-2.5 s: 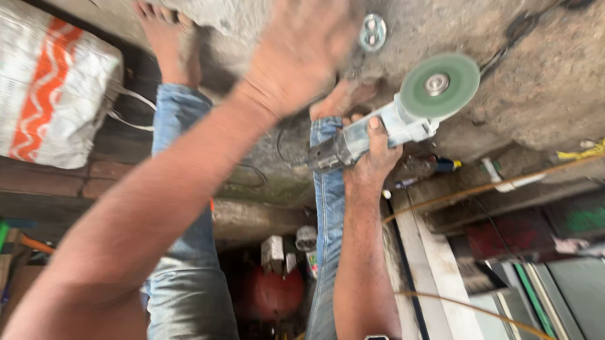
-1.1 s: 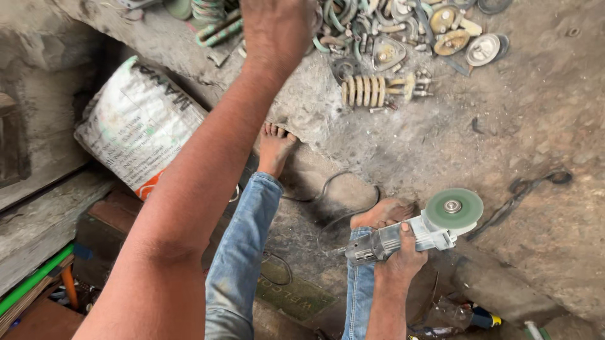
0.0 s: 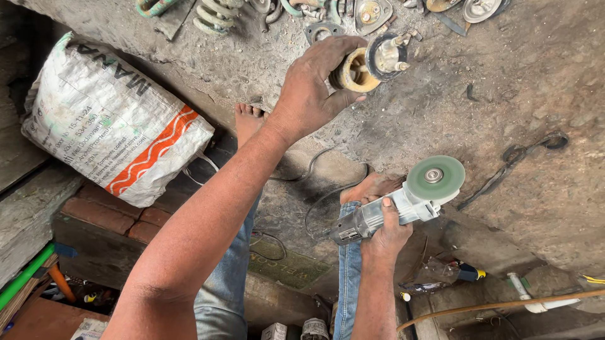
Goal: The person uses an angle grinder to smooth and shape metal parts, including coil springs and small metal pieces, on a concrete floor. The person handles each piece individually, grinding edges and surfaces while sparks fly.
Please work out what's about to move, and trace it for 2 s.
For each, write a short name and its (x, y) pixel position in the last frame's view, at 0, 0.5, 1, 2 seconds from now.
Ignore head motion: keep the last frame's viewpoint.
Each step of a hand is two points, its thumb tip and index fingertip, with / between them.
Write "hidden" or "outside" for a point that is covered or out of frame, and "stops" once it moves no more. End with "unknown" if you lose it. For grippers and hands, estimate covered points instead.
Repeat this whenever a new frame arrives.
angle grinder with green disc: (399, 206) (397, 211) (377, 202) (382, 196)
cream-yellow coiled heating element: (359, 68) (366, 117) (371, 130) (379, 129)
left hand: (364, 103)/(359, 44) (353, 122)/(369, 93) (343, 125)/(372, 103) (345, 126)/(373, 103)
right hand: (383, 202)/(391, 194) (381, 206)/(392, 196) (358, 203)/(373, 195) (361, 195)/(374, 188)

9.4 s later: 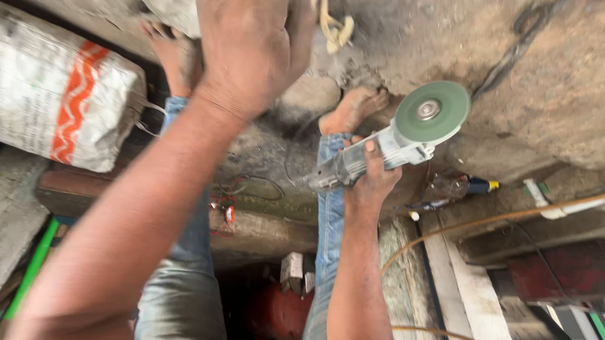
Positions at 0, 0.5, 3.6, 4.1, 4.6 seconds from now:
angle grinder with green disc: (392, 146) (336, 126) (338, 121) (342, 108) (345, 108)
cream-yellow coiled heating element: (323, 19) (309, 9) (299, 6) outside outside
left hand: (306, 7)/(296, 12) (279, 13)/outside (281, 15)/outside (286, 11)/outside (284, 16)/outside
right hand: (367, 144)/(376, 134) (312, 131)/(324, 121) (314, 122)/(331, 111) (314, 106)/(332, 95) (317, 108)/(338, 98)

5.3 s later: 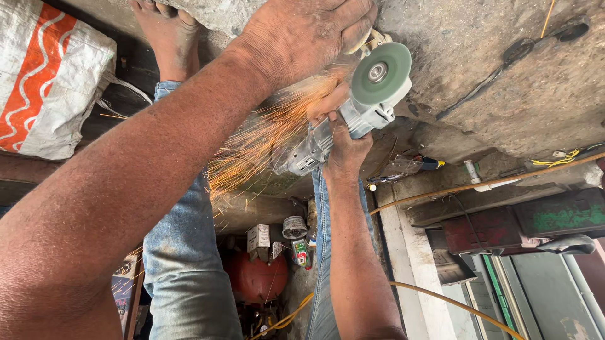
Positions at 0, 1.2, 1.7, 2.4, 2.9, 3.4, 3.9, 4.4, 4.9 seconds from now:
angle grinder with green disc: (354, 115) (356, 114) (368, 117) (398, 141) (398, 140) (415, 117) (353, 120) (366, 122) (393, 132)
cream-yellow coiled heating element: (362, 40) (362, 39) outside outside outside stops
left hand: (323, 33)/(366, 8) (324, 28)/(366, 5) outside (382, 84)/(397, 57) outside unknown
right hand: (331, 116)/(344, 104) (335, 117)/(351, 103) (349, 115)/(363, 96) (390, 137)/(392, 125) (392, 134)/(392, 121) (405, 112)/(406, 99) (340, 112)/(355, 103) (350, 116)/(367, 102) (379, 128)/(383, 118)

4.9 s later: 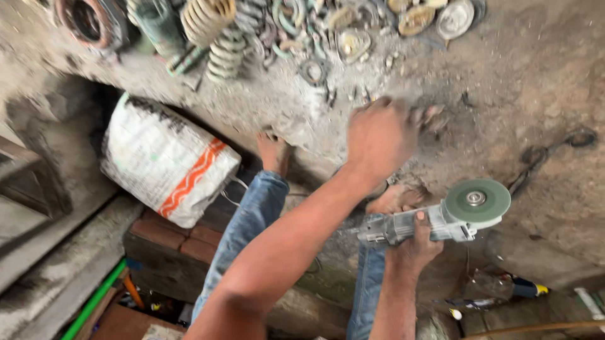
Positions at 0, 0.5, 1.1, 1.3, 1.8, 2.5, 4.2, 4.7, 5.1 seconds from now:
angle grinder with green disc: (435, 220) (435, 232) (410, 222) (403, 212) (407, 202) (408, 196) (413, 219) (398, 209) (401, 205)
grey-green heating element with copper terminals: (416, 119) (423, 100) (399, 120) (400, 128) (405, 129) (408, 128) hidden hidden hidden
left hand: (409, 122)/(398, 122) (385, 127)/(407, 86) (373, 130)/(394, 95) (377, 123)/(399, 101) (364, 128)/(404, 99) (367, 127)/(404, 96) unknown
right hand: (419, 214)/(425, 208) (422, 228)/(427, 216) (395, 219)/(407, 212) (388, 212)/(398, 206) (389, 201)/(398, 196) (389, 195)/(400, 191) (398, 211)/(407, 205) (379, 208)/(388, 201) (381, 205)/(390, 199)

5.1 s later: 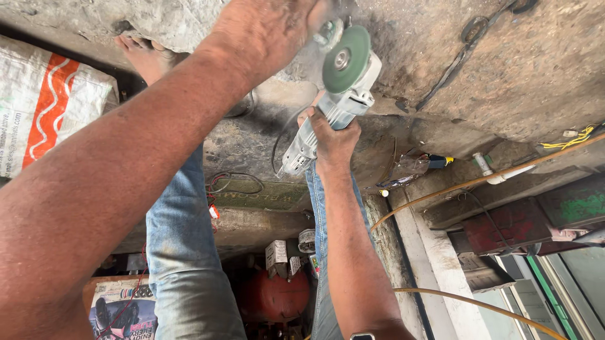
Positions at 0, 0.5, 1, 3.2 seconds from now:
angle grinder with green disc: (333, 109) (332, 108) (330, 106) (382, 138)
right hand: (311, 112)/(320, 103) (309, 111)/(320, 100) (308, 110)/(319, 99) (370, 139)/(366, 129)

